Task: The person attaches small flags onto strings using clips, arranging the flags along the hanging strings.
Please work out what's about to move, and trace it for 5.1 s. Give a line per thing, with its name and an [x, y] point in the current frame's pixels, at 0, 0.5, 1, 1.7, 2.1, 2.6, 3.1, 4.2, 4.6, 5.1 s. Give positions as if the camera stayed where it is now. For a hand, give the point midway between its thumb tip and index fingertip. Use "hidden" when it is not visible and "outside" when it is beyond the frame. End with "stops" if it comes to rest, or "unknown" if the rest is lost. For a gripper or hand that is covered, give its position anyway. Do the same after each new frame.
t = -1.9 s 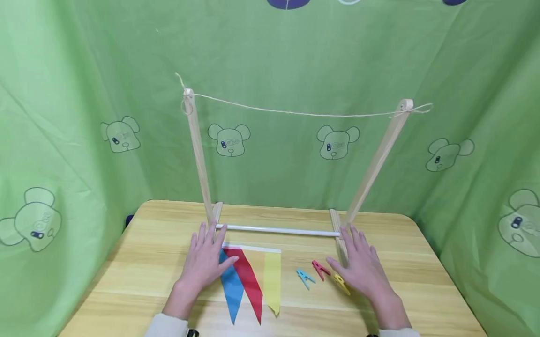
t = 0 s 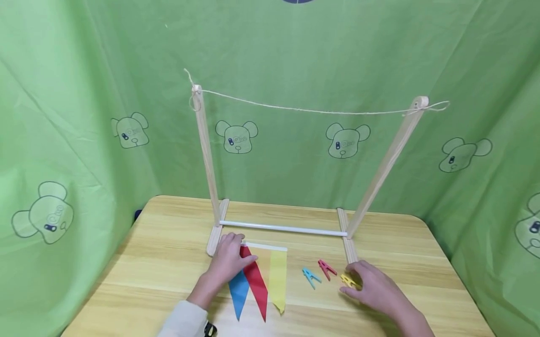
right hand: [354, 278] [355, 283] [357, 284] [360, 284] stops

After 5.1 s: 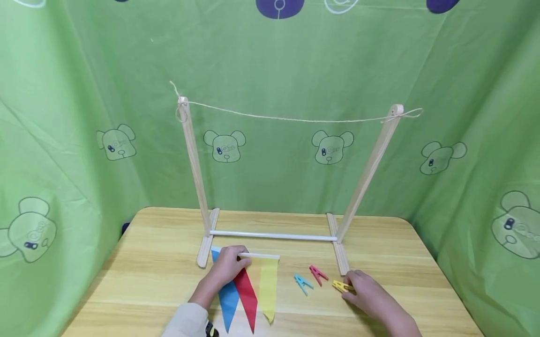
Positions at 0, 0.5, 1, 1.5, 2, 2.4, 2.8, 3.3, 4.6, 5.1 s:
yellow triangular flag: [264, 277] [265, 273] [264, 268] [264, 267] [265, 264] [265, 262] [268, 257] [269, 248] [290, 226] [297, 214]
yellow clothespin: [342, 286] [342, 281] [341, 269] [340, 262] [340, 251] [342, 246] [342, 242] [342, 232] [350, 204] [353, 190]
left hand: [263, 259] [266, 255] [266, 252] [266, 251] [266, 249] [269, 246] [271, 243] [271, 237] [290, 212] [296, 199]
right hand: [355, 288] [353, 281] [354, 268] [353, 262] [354, 252] [357, 247] [358, 242] [358, 233] [369, 204] [372, 190]

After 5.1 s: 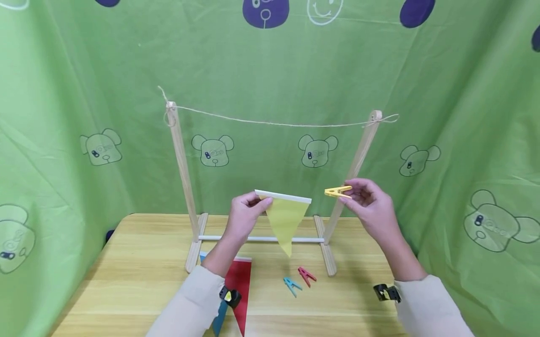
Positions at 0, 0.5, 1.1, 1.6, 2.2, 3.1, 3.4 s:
yellow triangular flag: [285, 216] [293, 202] [303, 190] [309, 182] [318, 168] [336, 159] [338, 159]
yellow clothespin: [337, 192] [341, 182] [348, 167] [354, 153] [363, 135] [371, 111] [369, 109]
left hand: [283, 201] [291, 187] [300, 172] [306, 163] [315, 150] [330, 141] [333, 141]
right hand: [356, 191] [359, 182] [366, 167] [371, 153] [380, 134] [387, 108] [384, 105]

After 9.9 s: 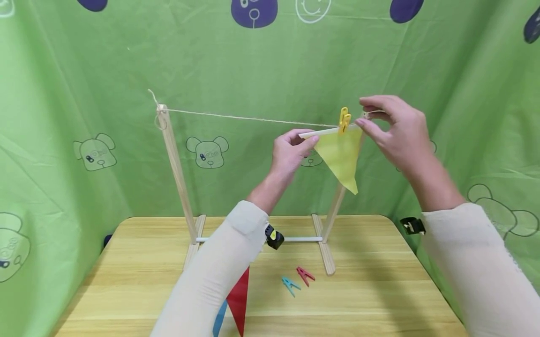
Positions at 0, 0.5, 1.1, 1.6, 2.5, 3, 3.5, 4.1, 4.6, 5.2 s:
left hand: [329, 136] [325, 140] [315, 148] [295, 164] [257, 201] [245, 217] [240, 231] [238, 244] [236, 254] [234, 260]
right hand: [370, 114] [375, 128] [374, 153] [368, 182] [343, 216] [335, 229] [327, 242] [319, 256] [316, 265] [317, 274]

